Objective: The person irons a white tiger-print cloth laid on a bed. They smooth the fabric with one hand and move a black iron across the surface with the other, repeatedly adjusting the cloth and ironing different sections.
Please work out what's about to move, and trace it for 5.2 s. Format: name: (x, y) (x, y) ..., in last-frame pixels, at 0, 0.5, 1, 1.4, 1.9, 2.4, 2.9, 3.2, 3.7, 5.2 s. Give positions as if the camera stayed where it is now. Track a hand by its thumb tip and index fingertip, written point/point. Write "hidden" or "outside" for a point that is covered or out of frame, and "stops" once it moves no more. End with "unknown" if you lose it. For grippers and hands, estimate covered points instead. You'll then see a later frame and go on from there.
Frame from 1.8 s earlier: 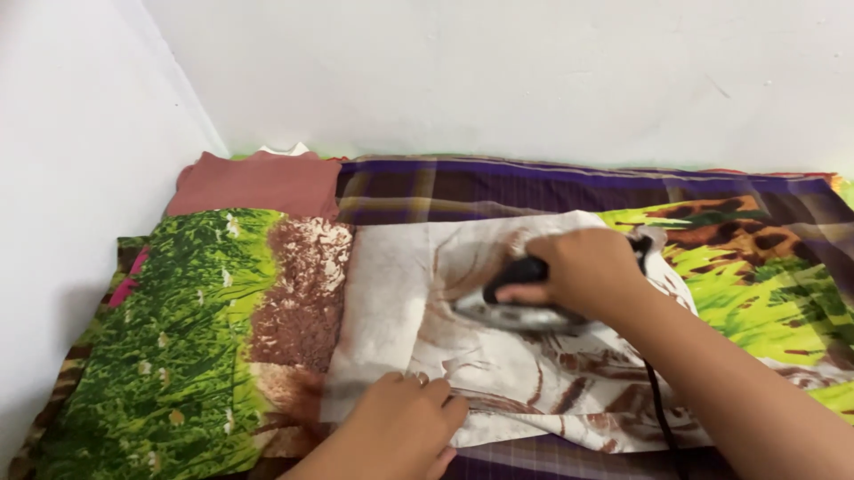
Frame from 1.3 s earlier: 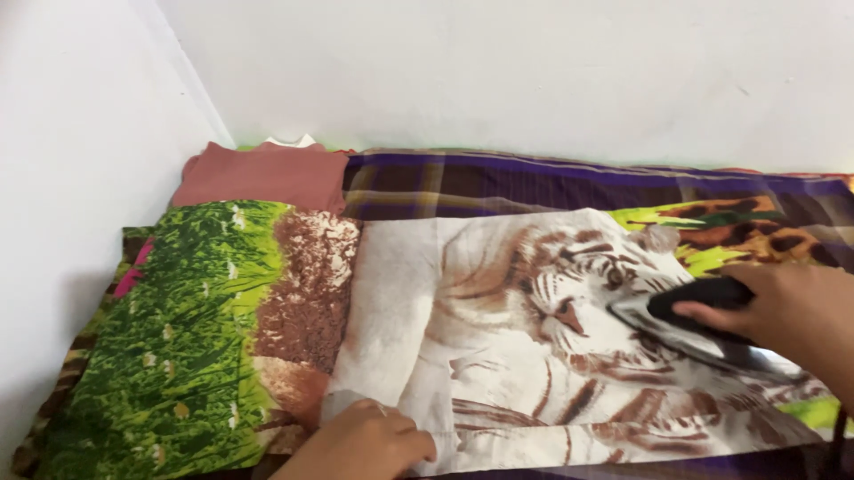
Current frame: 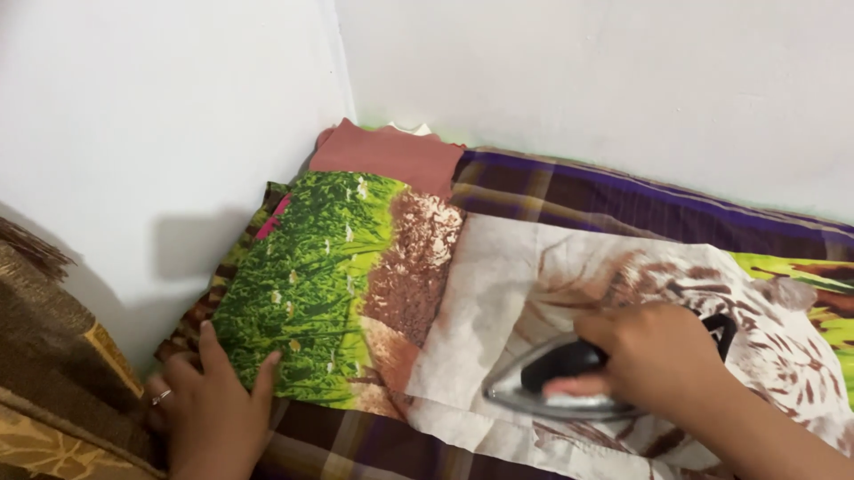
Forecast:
black and silver iron: (594, 379) (502, 389) (651, 296) (547, 301) (556, 320) (559, 312) (573, 342) (656, 380) (610, 271) (689, 335)
left hand: (273, 357)/(201, 326) (237, 345)/(208, 278) (348, 288)/(324, 243) (350, 291)/(326, 246) (348, 288)/(323, 247) (353, 291)/(328, 245) (355, 294)/(330, 248) (354, 290)/(330, 245) (350, 293)/(326, 249) (447, 240)/(448, 208)
right hand: (549, 396)/(608, 355) (449, 406)/(513, 360) (601, 275)/(663, 276) (484, 298)/(555, 284) (517, 321)/(562, 297) (502, 301)/(571, 292) (515, 342)/(574, 318) (606, 389)/(667, 355) (553, 255)/(620, 249) (635, 328)/(676, 300)

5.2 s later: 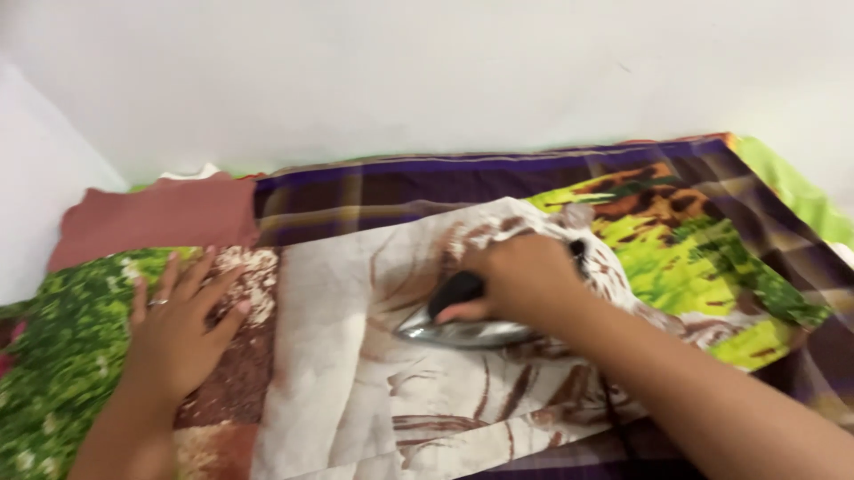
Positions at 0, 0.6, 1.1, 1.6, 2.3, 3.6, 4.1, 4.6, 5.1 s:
black and silver iron: (487, 309) (524, 289) (391, 389) (641, 246) (439, 386) (463, 368) (498, 295) (442, 389) (545, 260)
left hand: (248, 304)/(244, 268) (251, 315)/(245, 276) (236, 318)/(237, 282) (245, 315)/(247, 276) (231, 318)/(230, 282) (269, 290)/(243, 272) stops
right hand: (441, 324)/(472, 280) (485, 301)/(511, 255) (350, 431)/(383, 360) (597, 218)/(653, 199) (393, 421)/(450, 357) (411, 387)/(456, 323) (455, 296)/(491, 261) (391, 414)/(442, 349) (499, 239)/(562, 231)

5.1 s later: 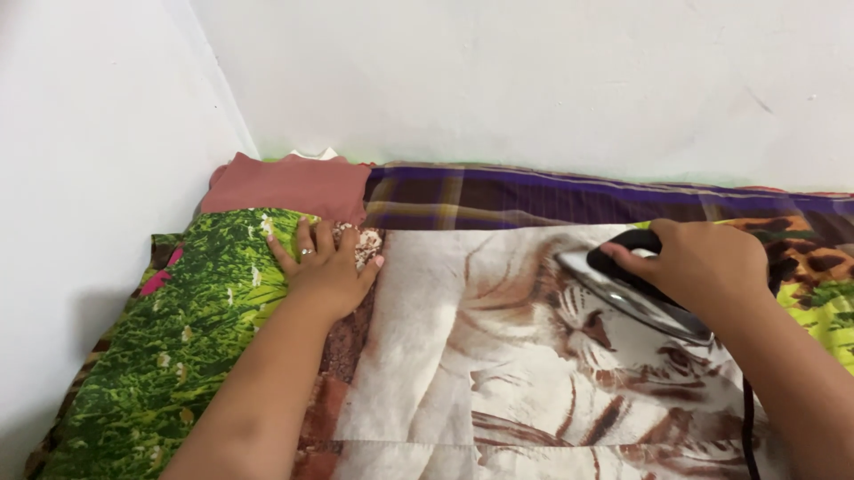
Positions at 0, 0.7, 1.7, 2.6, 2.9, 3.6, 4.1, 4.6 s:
black and silver iron: (651, 283) (528, 382) (719, 360) (412, 362) (617, 356) (580, 348) (463, 365) (784, 336)
left hand: (378, 255)/(351, 239) (375, 263)/(351, 239) (371, 268)/(351, 246) (354, 267)/(341, 245) (358, 270)/(345, 247) (359, 268)/(346, 249) (355, 274)/(346, 246) (363, 267)/(348, 252)
right hand: (606, 253)/(675, 258) (472, 389)/(531, 346) (671, 342)/(728, 333) (367, 381)/(420, 331) (569, 349)/(626, 331) (537, 348)/(585, 324) (421, 384)/(460, 337) (738, 305)/(793, 273)

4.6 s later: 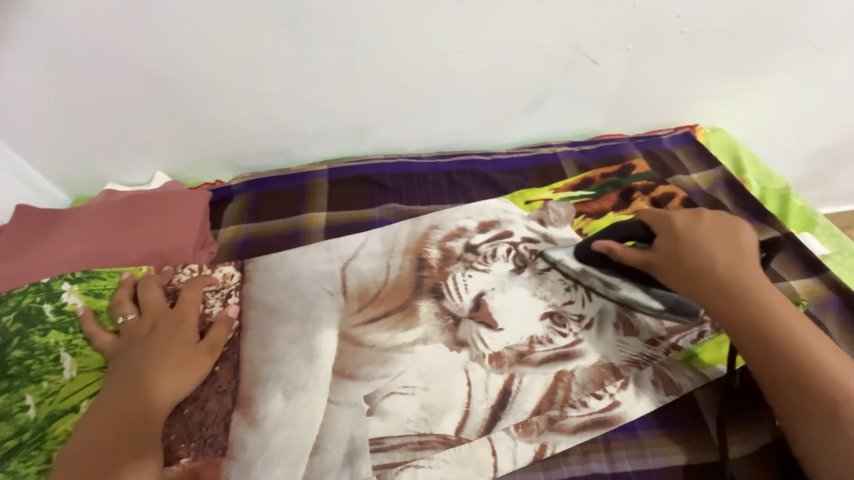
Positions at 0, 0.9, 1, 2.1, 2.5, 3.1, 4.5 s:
black and silver iron: (638, 269) (307, 360) (351, 329) (454, 252) (350, 261) (542, 289) (613, 223)
left hand: (229, 305)/(212, 291) (208, 317)/(199, 292) (207, 322)/(200, 293) (210, 312)/(195, 288) (205, 316)/(188, 283) (212, 315)/(195, 284) (220, 313)/(198, 281)
right hand: (597, 252)/(637, 209) (254, 387)/(300, 328) (300, 348)/(343, 298) (408, 251)/(445, 223) (299, 255)/(350, 229) (496, 294)/(542, 264) (567, 202)/(627, 186)

